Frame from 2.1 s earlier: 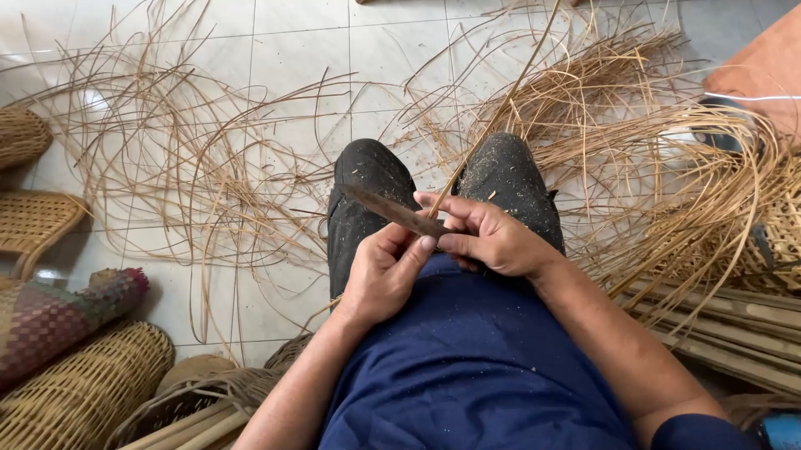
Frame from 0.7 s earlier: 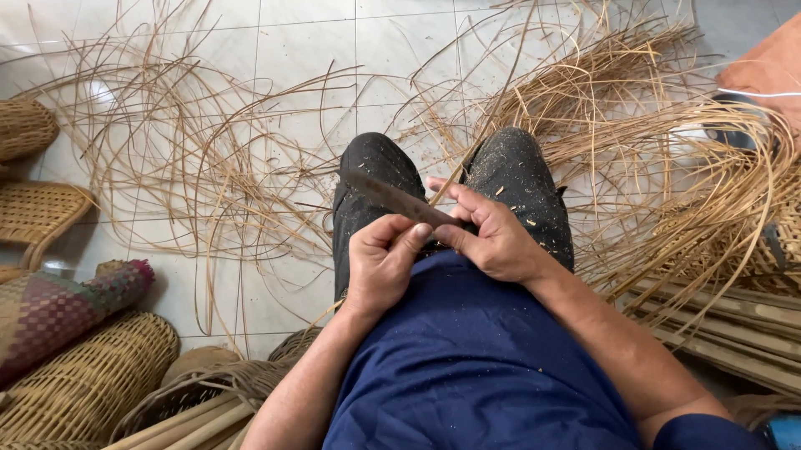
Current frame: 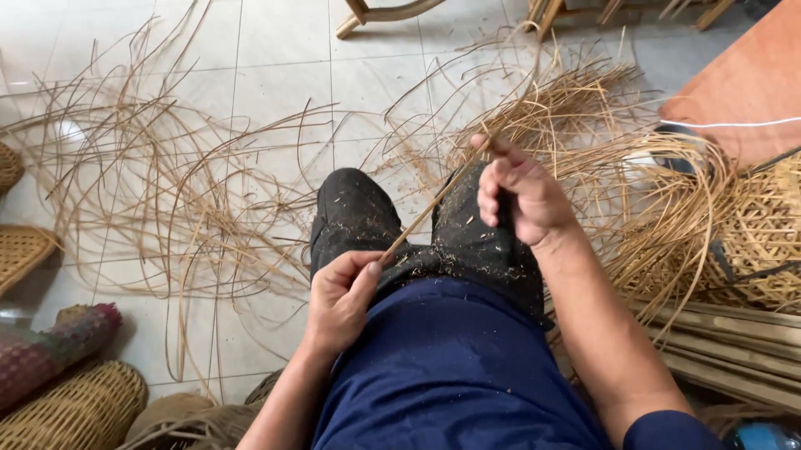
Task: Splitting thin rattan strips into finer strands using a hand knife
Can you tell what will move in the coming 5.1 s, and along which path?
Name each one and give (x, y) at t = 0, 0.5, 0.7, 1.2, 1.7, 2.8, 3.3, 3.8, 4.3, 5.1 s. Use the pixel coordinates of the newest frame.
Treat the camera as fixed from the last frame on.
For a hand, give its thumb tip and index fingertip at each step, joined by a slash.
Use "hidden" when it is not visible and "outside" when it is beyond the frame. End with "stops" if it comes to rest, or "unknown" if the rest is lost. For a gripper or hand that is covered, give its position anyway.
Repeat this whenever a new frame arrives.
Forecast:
hand knife with dark handle: (494, 148) (540, 121) (467, 204) (387, 257) (427, 204) (393, 263) (413, 242) (385, 256) (384, 249) (375, 239)
long thin rattan strip: (469, 164) (468, 178) (451, 188) (444, 194) (451, 196) (449, 194) (454, 191) (442, 192) (429, 185) (421, 189)
left hand: (378, 265)/(389, 259) (372, 267)/(384, 265) (381, 252)/(393, 250) (391, 260)/(401, 267) (391, 271)/(399, 274) (395, 259)/(400, 290) (388, 270)/(401, 272) (397, 255)/(406, 271) (398, 260)/(412, 258) (392, 251)/(392, 265)
right hand: (494, 168)/(480, 142) (539, 126)/(527, 105) (466, 222)/(441, 192) (410, 274)/(387, 242) (445, 230)/(425, 200) (416, 279)/(391, 245) (431, 260)/(409, 226) (409, 273)/(387, 235) (408, 267)/(390, 226) (399, 260)/(386, 225)

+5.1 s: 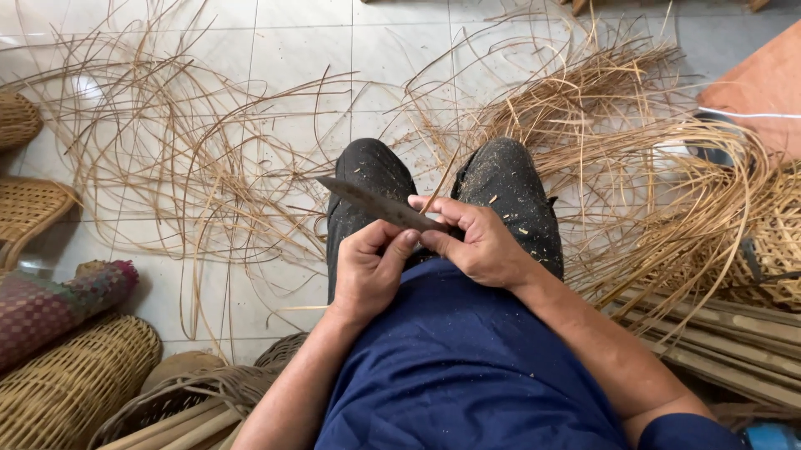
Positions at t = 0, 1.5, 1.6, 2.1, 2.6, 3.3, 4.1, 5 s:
hand knife with dark handle: (398, 214) (451, 204) (436, 206) (487, 145) (455, 166) (431, 209) (485, 161) (497, 149)
long thin rattan strip: (451, 164) (441, 179) (451, 179) (454, 187) (445, 179) (440, 172) (464, 159) (482, 163)
left hand: (416, 227)/(415, 241) (415, 234)/(422, 216) (420, 237)/(428, 221) (405, 244)/(416, 237) (403, 244)/(413, 245) (405, 240)/(416, 240) (412, 241)/(406, 258) (396, 257)/(405, 253)
right hand: (422, 237)/(410, 200) (440, 229)/(444, 196) (429, 226)/(431, 210) (483, 165)/(486, 166) (469, 189)/(451, 170) (466, 233)/(442, 199) (478, 196)/(452, 162) (510, 187)/(478, 150)

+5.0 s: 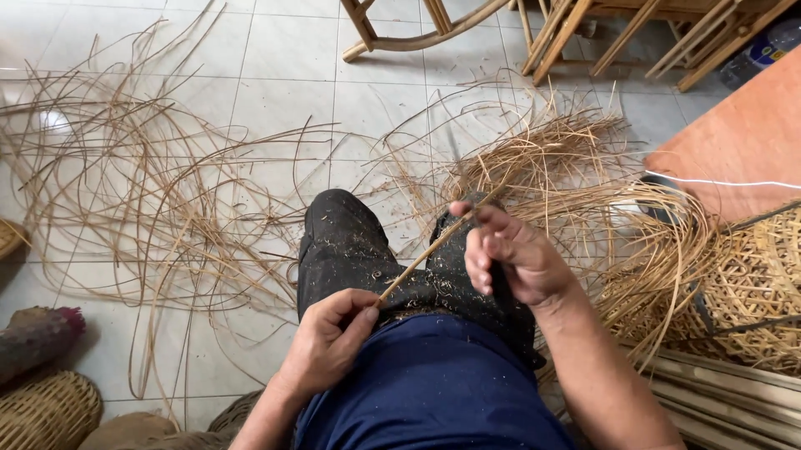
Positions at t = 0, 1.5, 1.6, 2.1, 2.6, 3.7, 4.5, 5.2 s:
hand knife with dark handle: (473, 210) (400, 268) (395, 272) (396, 268) (394, 269) (515, 188) (416, 264) (479, 207)
long thin rattan strip: (459, 222) (449, 211) (452, 213) (443, 220) (442, 221) (468, 212) (465, 219) (473, 215)
left hand: (374, 311)/(383, 307) (419, 281)/(419, 290) (418, 280)/(417, 290) (403, 284)/(403, 292) (405, 284)/(404, 294) (375, 300)/(379, 304) (406, 286)/(413, 284) (393, 293)/(401, 300)
right hand: (486, 246)/(455, 210) (419, 290)/(402, 245) (417, 294)/(402, 249) (412, 291)/(403, 247) (412, 292)/(399, 248) (520, 192)/(501, 172) (433, 283)/(408, 251) (485, 227)/(466, 195)

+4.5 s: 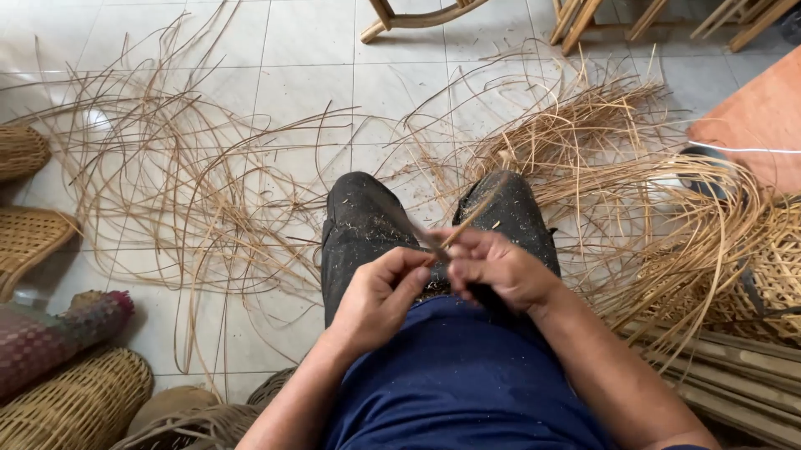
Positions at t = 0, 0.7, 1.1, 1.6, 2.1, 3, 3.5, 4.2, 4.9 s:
hand knife with dark handle: (436, 247) (500, 187) (540, 166) (480, 199) (486, 214) (438, 240) (422, 253) (413, 260) (417, 249)
long thin rattan strip: (486, 200) (494, 196) (490, 196) (486, 194) (485, 191) (500, 178) (488, 176) (489, 182) (492, 182)
left hand: (425, 270)/(433, 267) (413, 277)/(421, 283) (406, 287)/(405, 300) (418, 271)/(425, 271) (421, 268)/(428, 271) (418, 274)/(431, 264) (433, 261)/(437, 268) (438, 266)/(440, 272) (425, 266)/(427, 266)
right hand: (454, 266)/(427, 235) (506, 208)/(486, 175) (537, 184)/(520, 157) (491, 223)/(470, 195) (481, 232)/(458, 196) (457, 263)/(440, 227) (441, 275)/(427, 233) (435, 280)/(422, 232) (440, 271)/(430, 231)

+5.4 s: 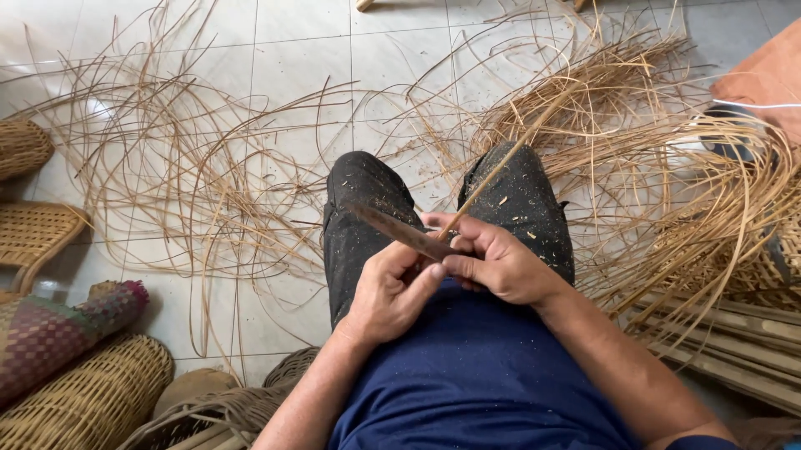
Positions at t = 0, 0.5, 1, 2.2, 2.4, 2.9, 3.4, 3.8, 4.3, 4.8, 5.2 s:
hand knife with dark handle: (423, 244) (468, 188) (488, 212) (445, 224) (428, 234) (417, 237) (410, 240) (416, 242) (414, 245) (415, 246) (414, 236)
long thin rattan strip: (508, 156) (500, 155) (534, 155) (511, 148) (508, 132) (502, 148) (499, 153) (495, 152) (502, 146) (505, 137) (501, 140)
left hand: (443, 264)/(444, 266) (423, 247)/(431, 247) (423, 256)/(431, 257) (432, 252)/(444, 252) (433, 254)/(446, 258) (435, 246)/(438, 253) (433, 245)/(432, 259) (425, 252)/(439, 261) (437, 253)/(448, 256) (445, 257)/(451, 257) (428, 251)/(427, 255)
right hand: (445, 262)/(426, 218) (477, 214)/(463, 187) (474, 224)/(449, 189) (461, 243)/(442, 206) (448, 254)/(427, 221) (438, 257)/(425, 220) (434, 259)/(431, 203) (446, 250)/(442, 195) (442, 261)/(432, 206) (436, 264)/(424, 201) (436, 257)/(438, 194)

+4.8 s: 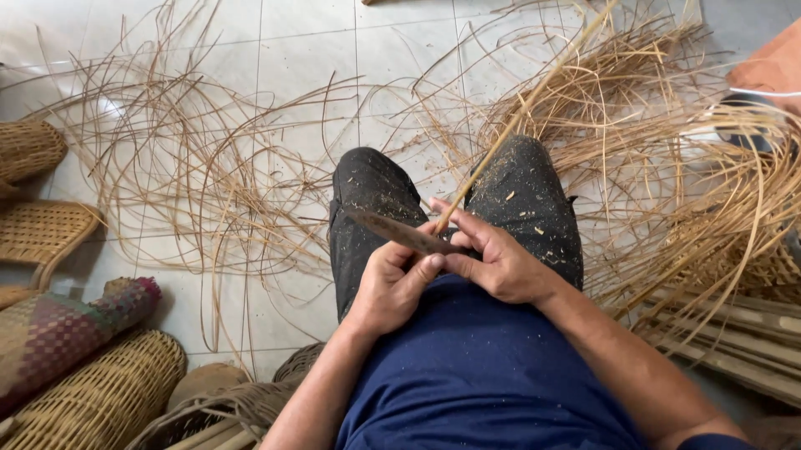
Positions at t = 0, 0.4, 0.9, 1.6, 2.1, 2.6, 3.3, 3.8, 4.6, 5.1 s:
hand knife with dark handle: (419, 241) (418, 231) (421, 226) (443, 234) (484, 228) (565, 171) (430, 239) (419, 239) (417, 244) (425, 236)
long thin rattan strip: (509, 129) (505, 132) (496, 125) (511, 127) (558, 145) (525, 139) (519, 133) (505, 134) (491, 137) (518, 144)
left hand: (449, 252)/(455, 252) (433, 246)/(431, 250) (436, 237)/(446, 238) (437, 247)/(451, 239) (430, 261)/(439, 263) (427, 266)/(435, 274) (438, 245)/(448, 253) (445, 253)/(454, 240) (436, 254)/(442, 243) (425, 251)/(428, 257)
right hand: (441, 259)/(428, 196) (441, 252)/(441, 188) (441, 250)/(438, 217) (467, 261)/(450, 224) (476, 243)/(457, 214) (559, 157)/(548, 117) (448, 259)/(427, 225) (445, 260)/(433, 211) (444, 262)/(432, 204) (448, 257)/(439, 200)

